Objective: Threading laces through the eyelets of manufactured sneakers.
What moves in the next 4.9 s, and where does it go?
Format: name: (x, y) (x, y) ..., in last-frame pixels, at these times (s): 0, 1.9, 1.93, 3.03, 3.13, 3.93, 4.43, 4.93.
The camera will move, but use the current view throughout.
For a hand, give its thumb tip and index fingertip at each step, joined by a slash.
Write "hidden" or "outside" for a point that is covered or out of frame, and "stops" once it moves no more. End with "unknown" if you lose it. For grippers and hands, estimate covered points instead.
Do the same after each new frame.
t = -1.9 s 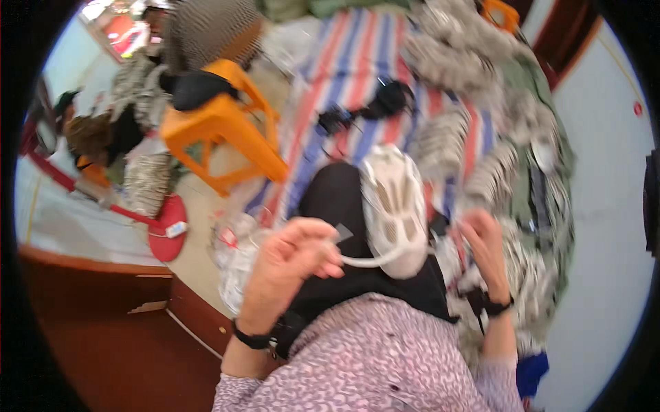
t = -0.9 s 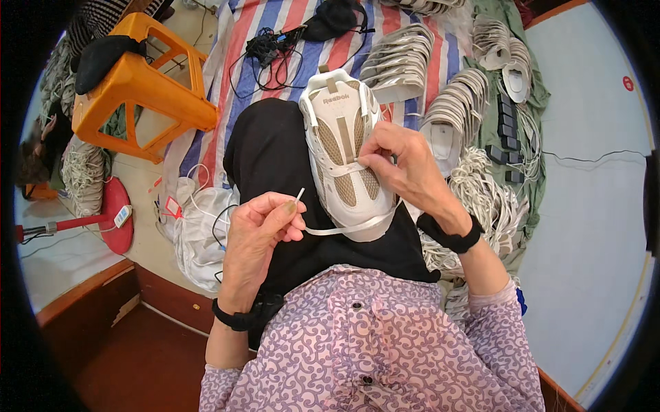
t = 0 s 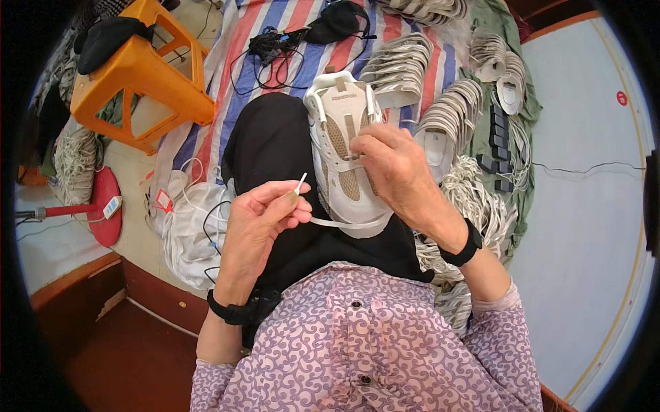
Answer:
white and beige sneaker upper: (349, 152) (363, 170) (362, 169) (357, 169) (357, 169) (360, 163) (357, 160) (358, 156)
flat white shoelace: (356, 225) (315, 147) (313, 147) (362, 158) (342, 130) (348, 143) (361, 154) (358, 155)
right hand: (372, 158)/(358, 145) (362, 160)/(352, 135) (358, 162)/(348, 137) (592, 179)/(592, 152) (570, 175)/(568, 156) (551, 242)/(549, 239) (405, 153)/(400, 155) (387, 152)/(384, 153)

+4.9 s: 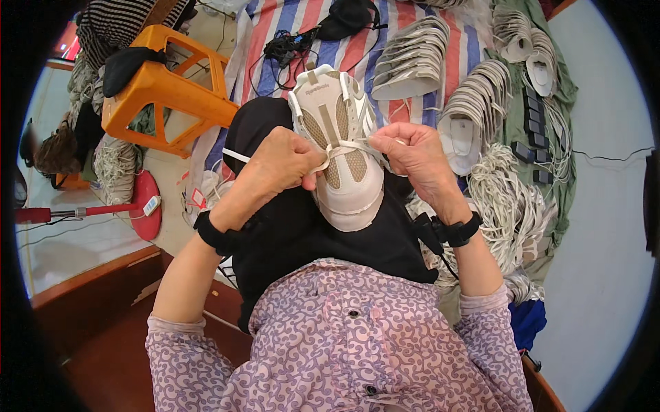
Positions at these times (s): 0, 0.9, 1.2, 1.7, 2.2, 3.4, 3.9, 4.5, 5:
flat white shoelace: (345, 145) (322, 155) (327, 159) (327, 161) (315, 155) (317, 164) (318, 164) (320, 165) (326, 164)
left hand: (320, 158)/(314, 176) (314, 163)/(315, 174) (313, 162)/(309, 167) (313, 167)/(306, 173) (303, 156)/(298, 163) (301, 156)/(303, 142) (318, 172)/(303, 153) (316, 170)/(305, 160) (319, 170)/(311, 158)
right hand: (375, 140)/(374, 142) (336, 137)/(327, 130) (332, 142)/(325, 135) (331, 146)/(326, 140) (322, 143)/(318, 137) (329, 150)/(324, 146) (327, 155)/(324, 152) (328, 158)/(326, 154) (331, 159)/(333, 153)

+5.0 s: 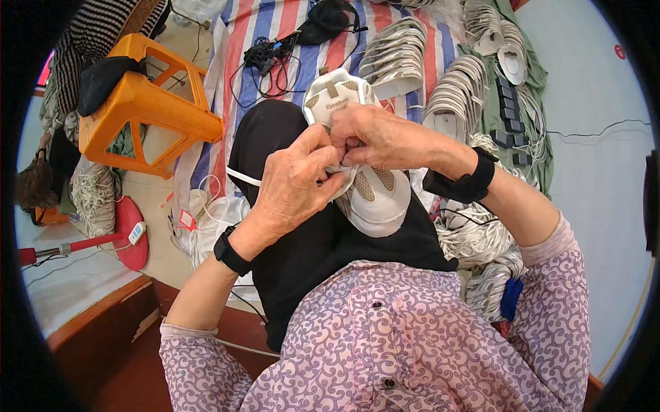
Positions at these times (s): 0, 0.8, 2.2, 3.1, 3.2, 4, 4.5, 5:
white and beige sneaker upper: (358, 157) (353, 149) (353, 142) stops
flat white shoelace: (345, 170) (349, 158) (373, 121) (364, 92) (363, 92) (346, 93) (355, 146) (355, 146)
left hand: (339, 177)/(332, 166) (324, 199)/(331, 183) (327, 198)/(326, 192) (330, 187)/(326, 185) (331, 187)/(326, 185) (329, 186)/(326, 185) (411, 335)/(440, 285) (408, 338)/(414, 335)
right hand: (350, 164)/(351, 158) (374, 134)/(371, 123) (448, 61)/(443, 58) (462, 67)/(460, 66) (462, 69)/(460, 68) (462, 86)/(459, 86) (458, 100)/(455, 100) (459, 111)/(456, 110)

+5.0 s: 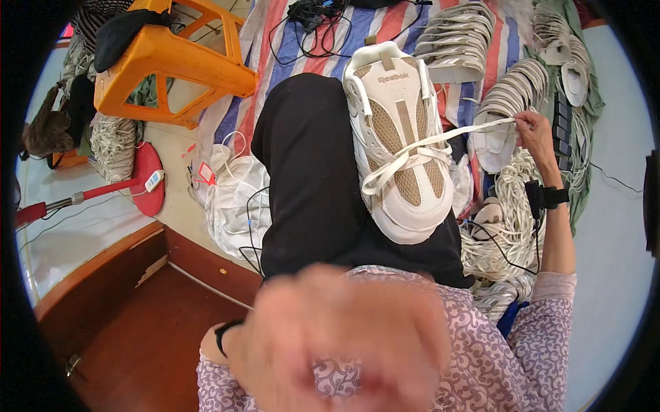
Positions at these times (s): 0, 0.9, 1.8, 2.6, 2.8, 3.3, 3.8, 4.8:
flat white shoelace: (405, 153) (411, 149) (430, 150) (445, 158) (444, 157) (437, 158) (437, 148) (410, 152)
right hand: (517, 121)/(514, 119) (499, 138)/(496, 139) (490, 146)/(488, 144) (440, 161)/(443, 156) (437, 160)/(438, 158) (428, 159)/(429, 159) (430, 154)/(430, 154) (425, 158)/(426, 156)

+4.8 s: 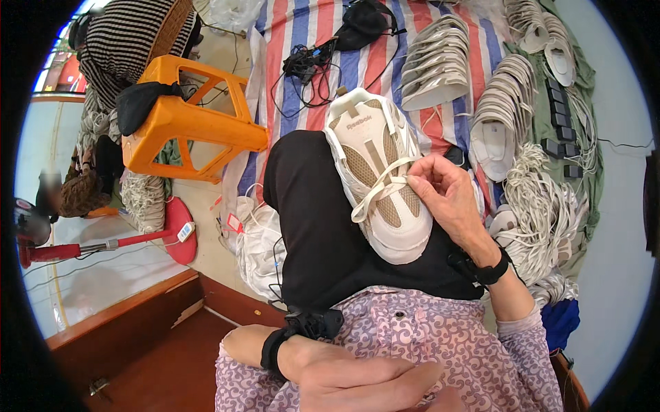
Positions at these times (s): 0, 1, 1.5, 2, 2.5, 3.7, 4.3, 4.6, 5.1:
white and beige sneaker upper: (379, 173) (376, 173) (373, 177) (370, 179) (370, 176) (374, 178) (381, 178) (372, 188) (366, 194)
left hand: (442, 382)/(433, 399) (326, 355)/(346, 360) (294, 402)/(340, 391) (288, 371)/(330, 364) (286, 351)/(325, 342) (302, 215)/(340, 193) (331, 201)/(348, 186) (350, 188)/(360, 170) (350, 172)/(360, 152)
right hand: (410, 181)/(412, 179) (414, 180)/(415, 180) (421, 175)/(422, 173) (421, 175)/(422, 174) (421, 176)/(422, 177) (423, 175)/(422, 174) (423, 175)/(423, 171) (418, 180)/(408, 168) (423, 158)/(430, 166)

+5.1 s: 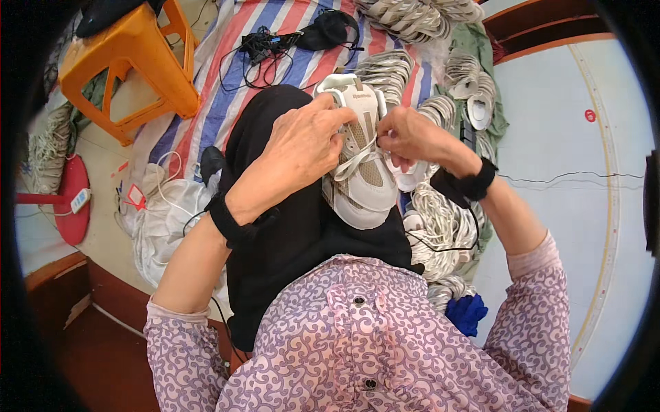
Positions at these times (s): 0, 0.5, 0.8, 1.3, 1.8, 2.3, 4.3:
flat white shoelace: (360, 158) (364, 157) (366, 154) (359, 155) (351, 152) (408, 147) (352, 145)
left hand: (335, 135)/(351, 119) (338, 128)/(350, 123) (338, 128)/(351, 123) (337, 130)/(349, 122) (333, 130)/(345, 121) (355, 138)/(354, 134) (141, 86)/(146, 62)
right hand: (386, 143)/(388, 151) (385, 144)/(389, 150) (387, 145)/(390, 151) (386, 139)/(381, 133) (378, 135)/(376, 128) (380, 39)/(374, 35) (384, 134)/(385, 127)

